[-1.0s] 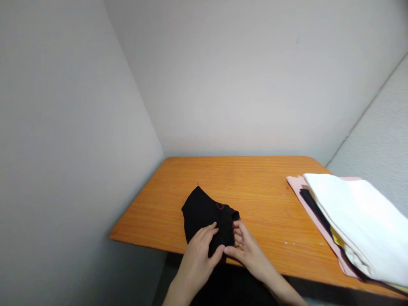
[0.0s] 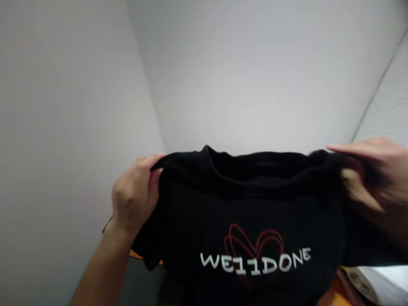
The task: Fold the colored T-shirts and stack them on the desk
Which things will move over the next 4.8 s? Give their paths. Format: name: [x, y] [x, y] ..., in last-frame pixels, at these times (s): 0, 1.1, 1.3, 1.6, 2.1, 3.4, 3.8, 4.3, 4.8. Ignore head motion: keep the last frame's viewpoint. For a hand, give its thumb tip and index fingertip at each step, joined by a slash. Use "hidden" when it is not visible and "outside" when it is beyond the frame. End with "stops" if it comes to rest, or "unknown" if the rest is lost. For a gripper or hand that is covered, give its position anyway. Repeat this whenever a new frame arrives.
black WE11DONE T-shirt: [252, 238] [240, 237] [238, 241] [239, 240] [214, 240] [221, 233] [222, 230] [225, 243] [227, 242]
left hand: [161, 170]/[165, 154] outside/[299, 285] outside/[298, 304] [276, 282]/[274, 261] [188, 265]/[188, 266] [188, 203]/[184, 204] [220, 198]/[220, 202] [229, 228]/[225, 210] [204, 221]/[207, 209]
right hand: [319, 160]/[307, 145] [278, 201]/[280, 201] [281, 210]/[284, 209] [277, 193]/[280, 192] [199, 186]/[202, 184] [204, 244]/[208, 220] [210, 275]/[205, 243] [228, 189]/[230, 189] [235, 202]/[232, 197]

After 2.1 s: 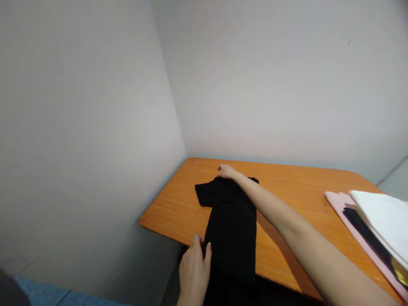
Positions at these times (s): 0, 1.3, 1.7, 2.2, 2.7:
black WE11DONE T-shirt: [231, 225] [238, 219] [240, 217] [242, 228] [245, 229]
left hand: [206, 244]/[205, 244] [205, 187]/[201, 188] [239, 186]/[239, 189] [247, 215]/[243, 198] [222, 207]/[225, 196]
right hand: [217, 172]/[219, 170] [221, 228]/[225, 206] [227, 256]/[222, 227] [247, 177]/[250, 177] [255, 191]/[252, 186]

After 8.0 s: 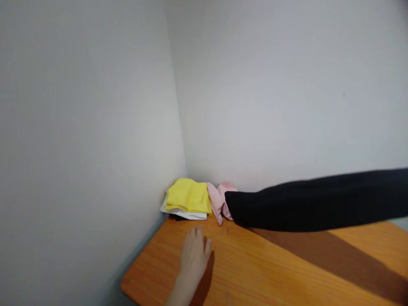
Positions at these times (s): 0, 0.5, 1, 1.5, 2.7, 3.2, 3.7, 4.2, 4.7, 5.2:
black Chanel logo T-shirt: hidden hidden outside outside outside outside outside [352, 304] outside outside
pink T-shirt: [221, 199] [208, 193] [198, 189] stops

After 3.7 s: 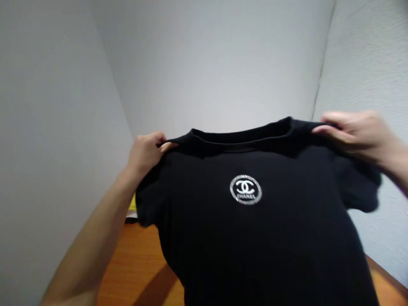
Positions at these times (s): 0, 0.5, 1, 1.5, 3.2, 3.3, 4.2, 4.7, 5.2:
black Chanel logo T-shirt: [258, 229] [206, 220] [216, 235] [212, 242] [194, 235] [185, 230] [190, 234] [190, 229] [178, 242]
left hand: [174, 143]/[166, 146] [179, 197]/[180, 188] outside outside unknown
right hand: [295, 126]/[315, 129] [252, 250]/[252, 221] [284, 184]/[287, 187] [278, 181]/[281, 185] [184, 192]/[192, 184] [182, 194]/[191, 186] [173, 198]/[187, 186] outside/[102, 273] outside/[198, 292]

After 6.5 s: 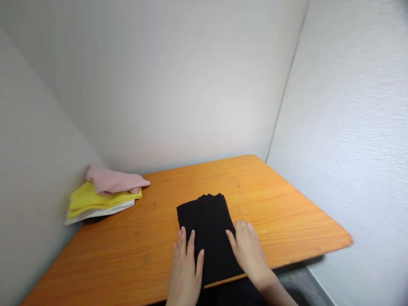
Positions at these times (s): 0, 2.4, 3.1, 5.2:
black Chanel logo T-shirt: [209, 238] [287, 198] stops
pink T-shirt: [115, 180] [173, 237] [166, 244] [188, 293]
left hand: [201, 254]/[195, 232] [125, 241]/[133, 235] [164, 266]/[165, 270] outside
right hand: [230, 230]/[235, 233] [218, 245]/[215, 231] [174, 275]/[179, 281] unknown

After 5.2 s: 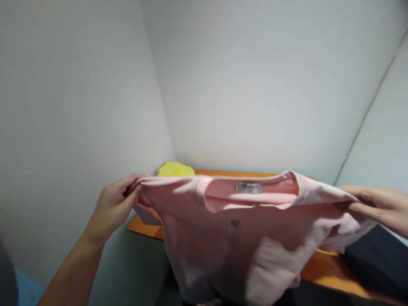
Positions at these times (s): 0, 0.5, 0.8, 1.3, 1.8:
pink T-shirt: [239, 238] [253, 217] [246, 212] stops
left hand: [147, 188]/[149, 188] [127, 166]/[124, 174] [165, 180]/[165, 182] [220, 184]/[218, 180] [222, 185]/[220, 180]

